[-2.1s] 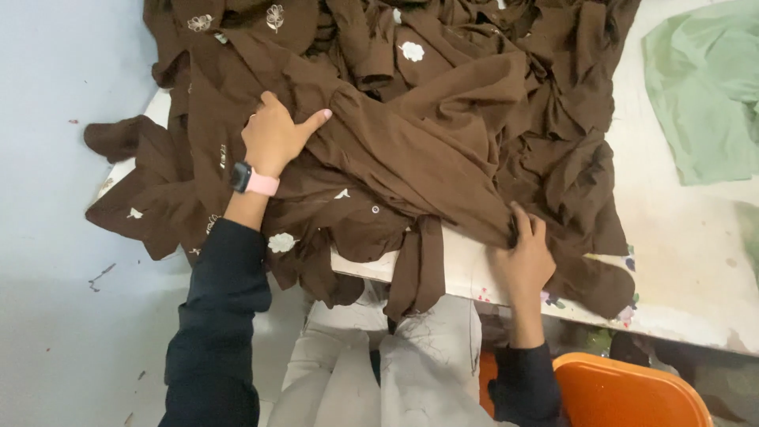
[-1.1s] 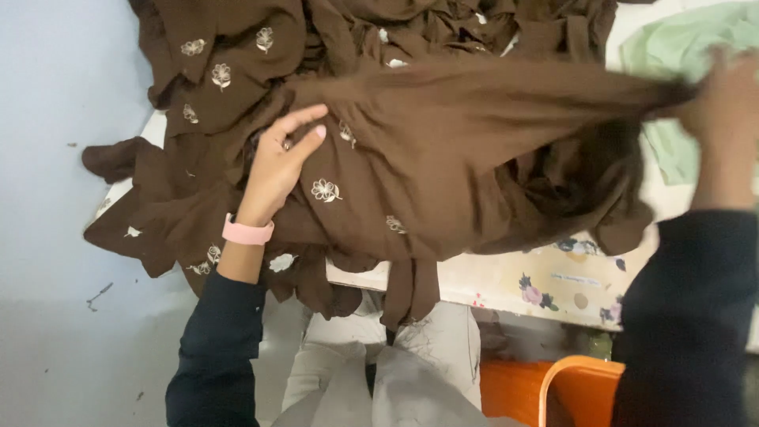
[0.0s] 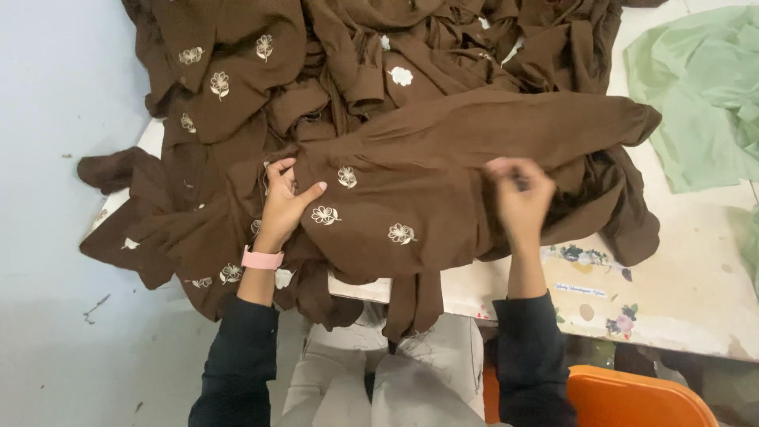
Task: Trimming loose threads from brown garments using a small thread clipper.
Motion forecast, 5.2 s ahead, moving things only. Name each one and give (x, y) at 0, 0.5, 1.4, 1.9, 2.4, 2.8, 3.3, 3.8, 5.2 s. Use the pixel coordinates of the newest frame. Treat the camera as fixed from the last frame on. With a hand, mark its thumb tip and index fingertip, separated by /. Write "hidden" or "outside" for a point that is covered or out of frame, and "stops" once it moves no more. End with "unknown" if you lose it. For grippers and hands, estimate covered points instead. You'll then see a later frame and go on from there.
brown garment with embroidered white flowers: (433, 184) (433, 186) (402, 112) (397, 64) (362, 161) (374, 178) (375, 184) (383, 194) (380, 195)
small black and teal thread clipper: (521, 180) (527, 152) (546, 70) (500, 159) (468, 223) (448, 262) (390, 286) (404, 278) (392, 283)
left hand: (323, 187)/(292, 162) (311, 170)/(315, 161) (390, 11)/(411, 9) (299, 6)/outside (299, 192)/(304, 171) (323, 249)/(325, 230) (330, 249)/(334, 235) (356, 264)/(366, 262) (355, 268)/(359, 260)
right hand: (493, 168)/(489, 169) (517, 148)/(517, 152) (501, 22)/outside outside unknown

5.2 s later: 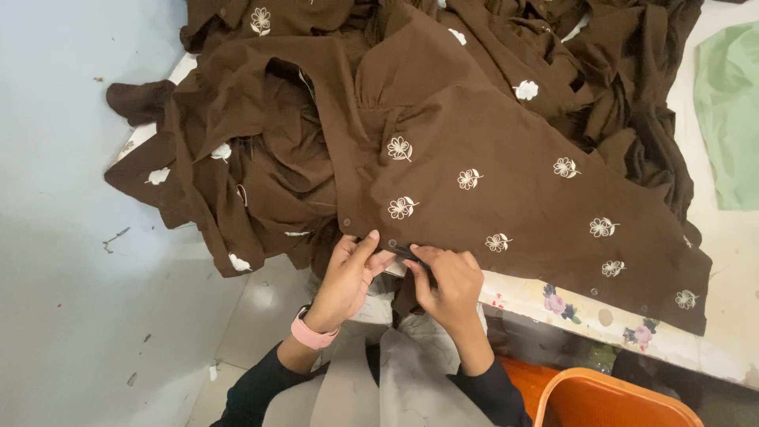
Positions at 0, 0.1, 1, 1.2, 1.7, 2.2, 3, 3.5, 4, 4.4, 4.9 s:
small black and teal thread clipper: (412, 257) (410, 257) (465, 263) (453, 252) (419, 271) (465, 251) (430, 257) (422, 261) (448, 241) (472, 238) (468, 272)
left hand: (373, 237)/(378, 230) (373, 236)/(377, 226) (308, 190)/(301, 194) (343, 222)/(317, 217) (365, 249)/(377, 248) (348, 220)/(348, 223) (379, 234)/(382, 229) (388, 234)/(389, 231) (404, 228)/(392, 211) (430, 247)/(428, 240) (431, 245)/(429, 234)
right hand: (408, 258)/(412, 251) (407, 258)/(410, 252) (451, 249)/(447, 239) (461, 245)/(448, 245) (402, 269)/(415, 260) (433, 255)/(469, 238) (426, 261)/(431, 249) (417, 265)/(420, 253) (422, 239)/(428, 232) (450, 238)/(468, 213) (464, 274)/(469, 267)

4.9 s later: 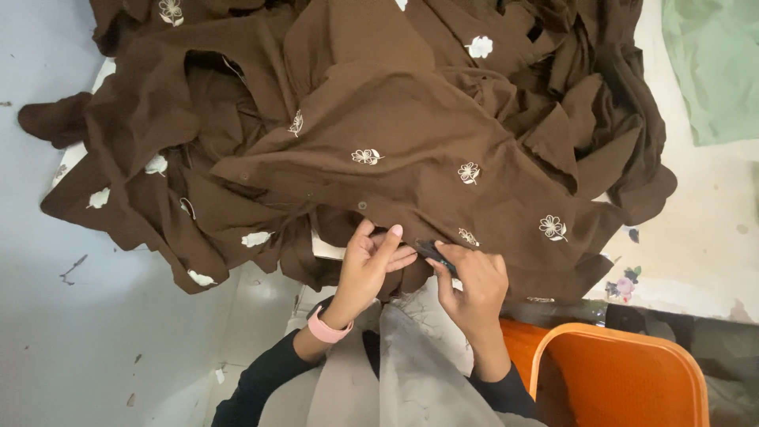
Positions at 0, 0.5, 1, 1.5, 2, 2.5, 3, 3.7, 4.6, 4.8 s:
brown garment with embroidered white flowers: (374, 148) (372, 149) (373, 149) (374, 149) (373, 150) (370, 151) (370, 151) (372, 154) (366, 163) (366, 163)
small black and teal thread clipper: (435, 255) (437, 254) (434, 212) (449, 246) (453, 247) (460, 203) (426, 245) (444, 267) (461, 282) (460, 281)
left hand: (397, 230)/(395, 218) (396, 230)/(395, 220) (414, 238)/(401, 226) (408, 221)/(404, 226) (408, 224)/(405, 226) (409, 228)/(399, 221) (389, 168)/(393, 162) (390, 171)/(392, 163) (419, 292)/(428, 261) (423, 285)/(419, 264)
right hand: (431, 257)/(436, 250) (432, 252)/(436, 247) (412, 213)/(418, 214) (442, 247)/(447, 238) (427, 245)/(445, 226) (435, 202)/(455, 176) (430, 251)/(432, 238) (426, 264)/(439, 247) (432, 272)/(433, 268) (431, 269)/(437, 258)

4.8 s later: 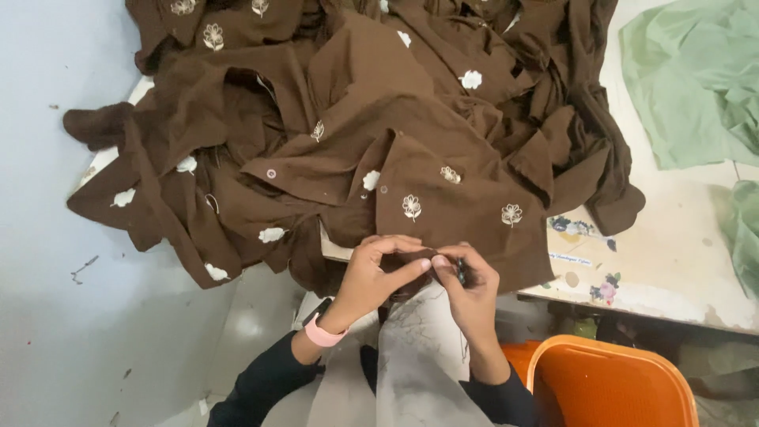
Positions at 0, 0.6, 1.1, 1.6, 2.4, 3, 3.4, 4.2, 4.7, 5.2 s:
small black and teal thread clipper: (460, 270) (441, 253) (446, 256) (445, 256) (445, 286) (455, 264) (448, 258) (481, 278) (483, 285) (463, 266)
left hand: (429, 268)/(425, 251) (424, 252)/(418, 249) (422, 248)/(414, 251) (426, 255)/(417, 252) (422, 238)/(411, 260) (423, 235)/(410, 259) (424, 237)/(415, 258) (385, 222)/(378, 234) (392, 232)/(402, 225) (393, 241)/(394, 245)
right hand: (434, 260)/(440, 250) (445, 251)/(445, 249) (447, 253)/(446, 249) (445, 253)/(446, 250) (459, 282)/(437, 272) (446, 261)/(453, 256) (451, 255)/(456, 254) (463, 264)/(459, 262) (451, 284)/(463, 271) (453, 266)/(463, 256)

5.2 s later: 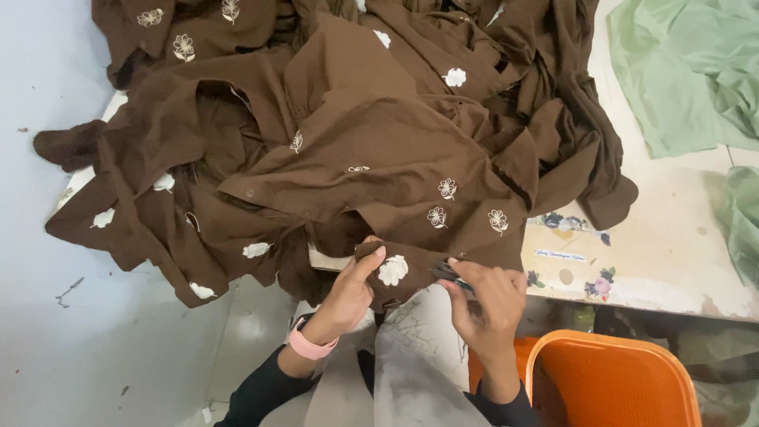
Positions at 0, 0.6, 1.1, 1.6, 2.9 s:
brown garment with embroidered white flowers: (359, 170) (359, 170) (358, 170) (358, 168) (418, 214)
left hand: (381, 250)/(382, 255) (395, 263)/(390, 270) (398, 261)/(403, 249) (402, 265)/(407, 251) (233, 109)/(234, 106)
right hand: (442, 276)/(451, 266) (441, 283)/(450, 265) (445, 274)/(451, 262) (436, 271)/(437, 263) (743, 220)/(722, 217)

